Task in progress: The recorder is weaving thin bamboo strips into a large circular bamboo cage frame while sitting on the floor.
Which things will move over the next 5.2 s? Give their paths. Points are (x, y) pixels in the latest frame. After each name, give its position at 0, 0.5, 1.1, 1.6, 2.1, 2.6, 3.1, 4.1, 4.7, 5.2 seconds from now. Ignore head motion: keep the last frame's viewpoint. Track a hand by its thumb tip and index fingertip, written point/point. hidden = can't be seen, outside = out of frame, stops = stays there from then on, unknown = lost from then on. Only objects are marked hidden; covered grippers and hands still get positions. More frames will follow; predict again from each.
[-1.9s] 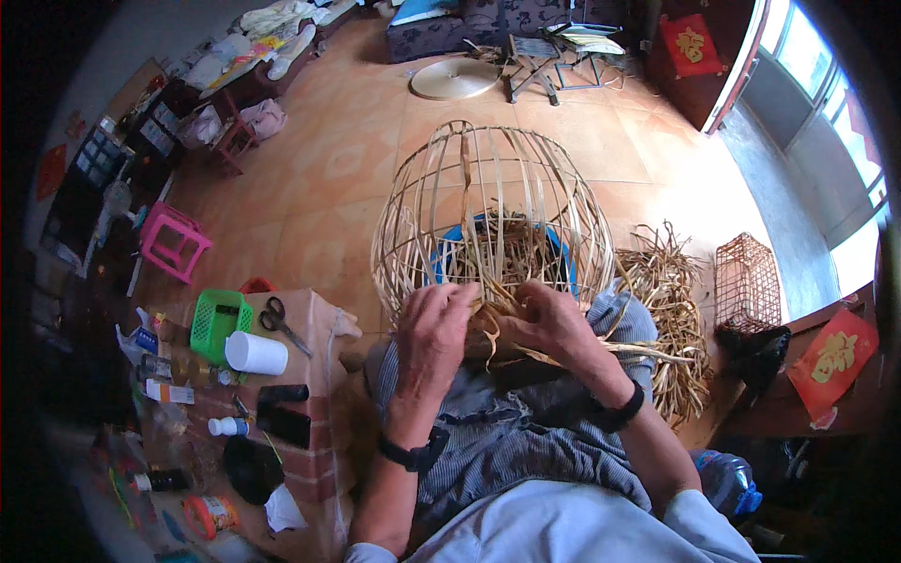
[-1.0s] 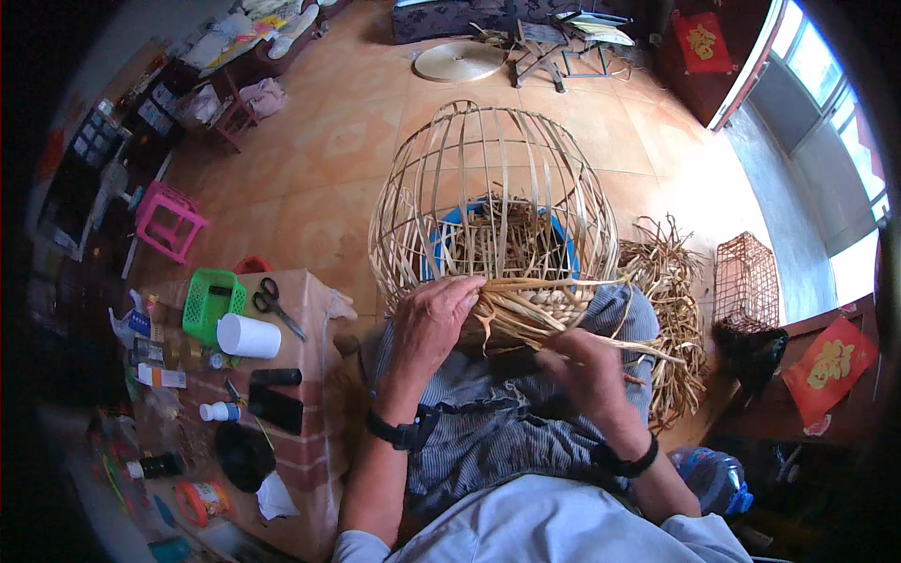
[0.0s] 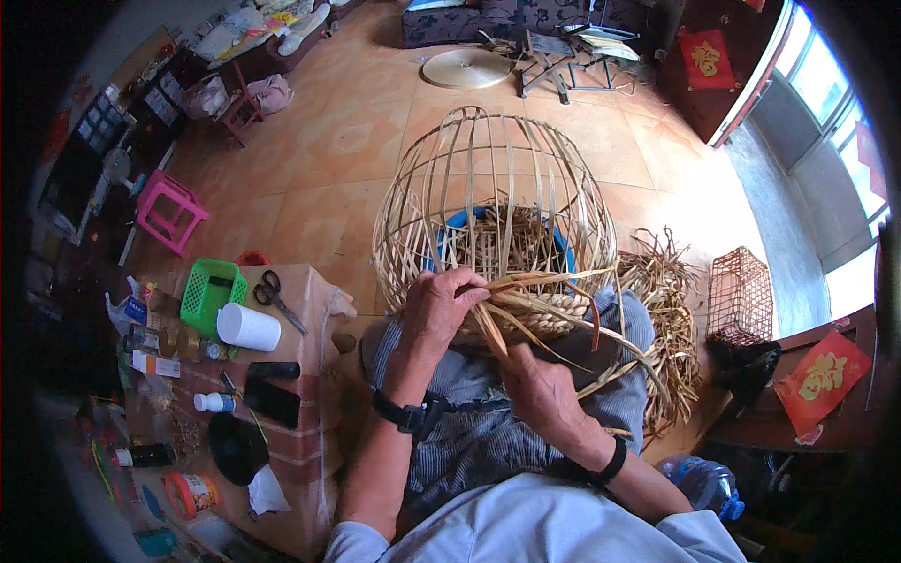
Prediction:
bunch of dried weaving strips: (518, 315) (513, 305) (469, 321) (483, 285) (511, 281) (545, 312) (535, 307) (520, 302) (500, 325) (493, 326)
left hand: (488, 291)/(481, 281) (471, 311)/(486, 282) (472, 298)/(475, 286) (461, 289)/(468, 278) (490, 286)/(486, 270) (414, 275)/(425, 264) (472, 303)/(484, 280) (484, 318)/(487, 283) (482, 306)/(483, 266) (482, 303)/(484, 271)
right hand: (506, 376)/(513, 360) (505, 369)/(518, 360) (497, 294)/(493, 278) (508, 317)/(513, 302) (484, 301)/(486, 281) (519, 289)/(519, 287) (524, 286)/(523, 289) (496, 290)/(492, 266) (494, 291)/(496, 279) (489, 298)/(500, 295)

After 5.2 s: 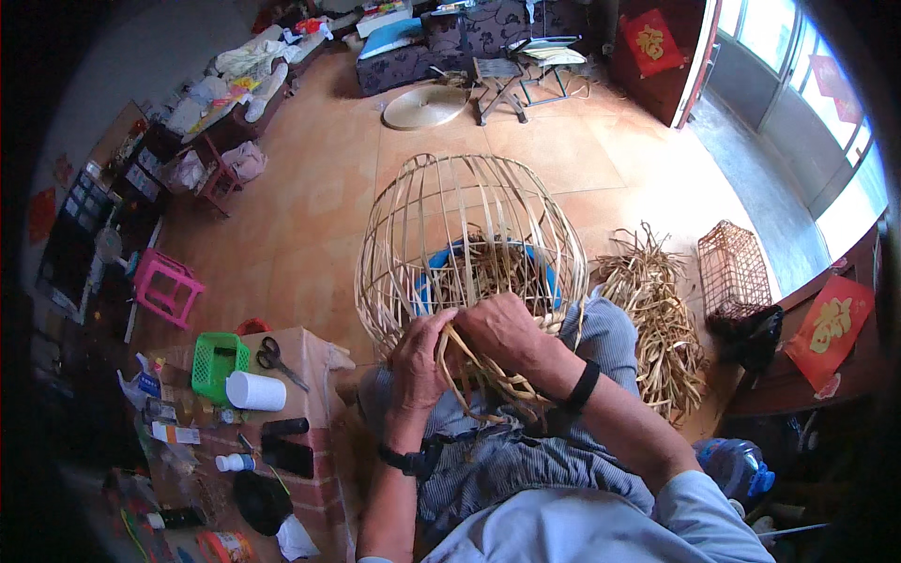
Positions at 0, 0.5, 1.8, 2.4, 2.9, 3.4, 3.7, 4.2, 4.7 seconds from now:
round bamboo basket frame: (472, 267) (474, 265) (461, 261) (460, 263) (456, 265) stops
bunch of dried weaving strips: (472, 359) (461, 367) (490, 361) (471, 330) stops
left hand: (457, 340)/(451, 311) (452, 338)/(451, 320) (487, 331)/(471, 321) (358, 321)/(376, 314) (364, 352)/(368, 349) (374, 363)/(369, 354) (378, 364)/(372, 355) stops
right hand: (466, 333)/(476, 328) (468, 332)/(474, 326) (487, 329)/(493, 325) (522, 320)/(518, 323) (491, 331)/(519, 331) (557, 301)/(543, 309) (520, 345)/(536, 345) (627, 277)/(613, 282) (501, 327)/(503, 314)

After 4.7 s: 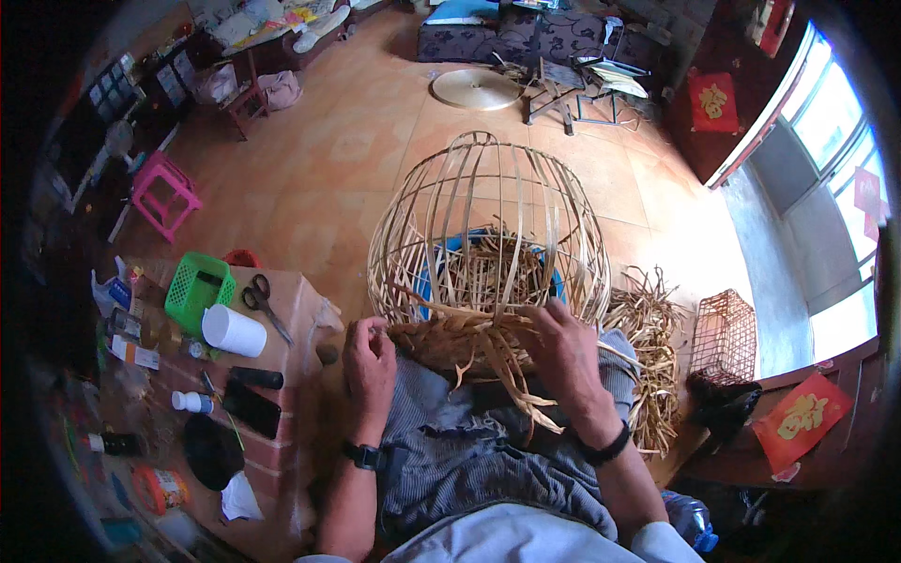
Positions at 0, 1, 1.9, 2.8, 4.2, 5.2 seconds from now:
round bamboo basket frame: (489, 255) (491, 256) (499, 257) (501, 257) (516, 260) (509, 262)
bunch of dried weaving strips: (490, 329) (490, 328) (515, 341) (529, 337) (520, 344) (537, 344)
left hand: (384, 336)/(381, 325) (383, 336)/(381, 326) (463, 330)/(469, 303) (468, 318)/(477, 293) (450, 313)/(468, 297) (487, 339)/(509, 314)
right hand: (522, 332)/(528, 320) (576, 311)/(578, 326) (595, 334)/(608, 360) (501, 352)/(493, 365) (557, 347)/(572, 333) (517, 356)/(517, 377)

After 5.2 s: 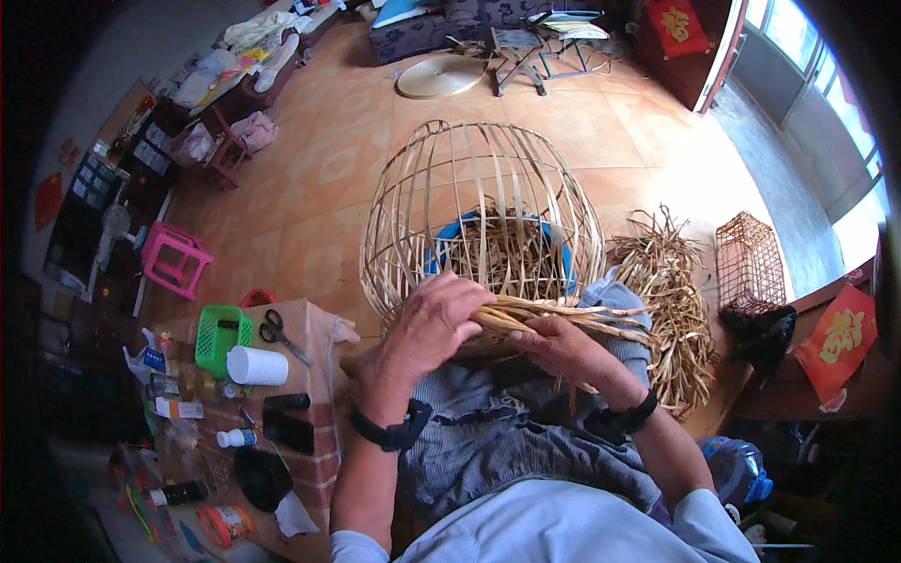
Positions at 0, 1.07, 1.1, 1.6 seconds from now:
bunch of dried weaving strips: (529, 317) (542, 295) (544, 290) (526, 275)
left hand: (475, 323)/(489, 294) (496, 318)/(495, 299) (495, 316)/(494, 300) (488, 308)/(486, 298)
right hand: (514, 332)/(520, 352) (635, 260)/(613, 272) (654, 250)/(632, 255) (488, 301)/(495, 280)

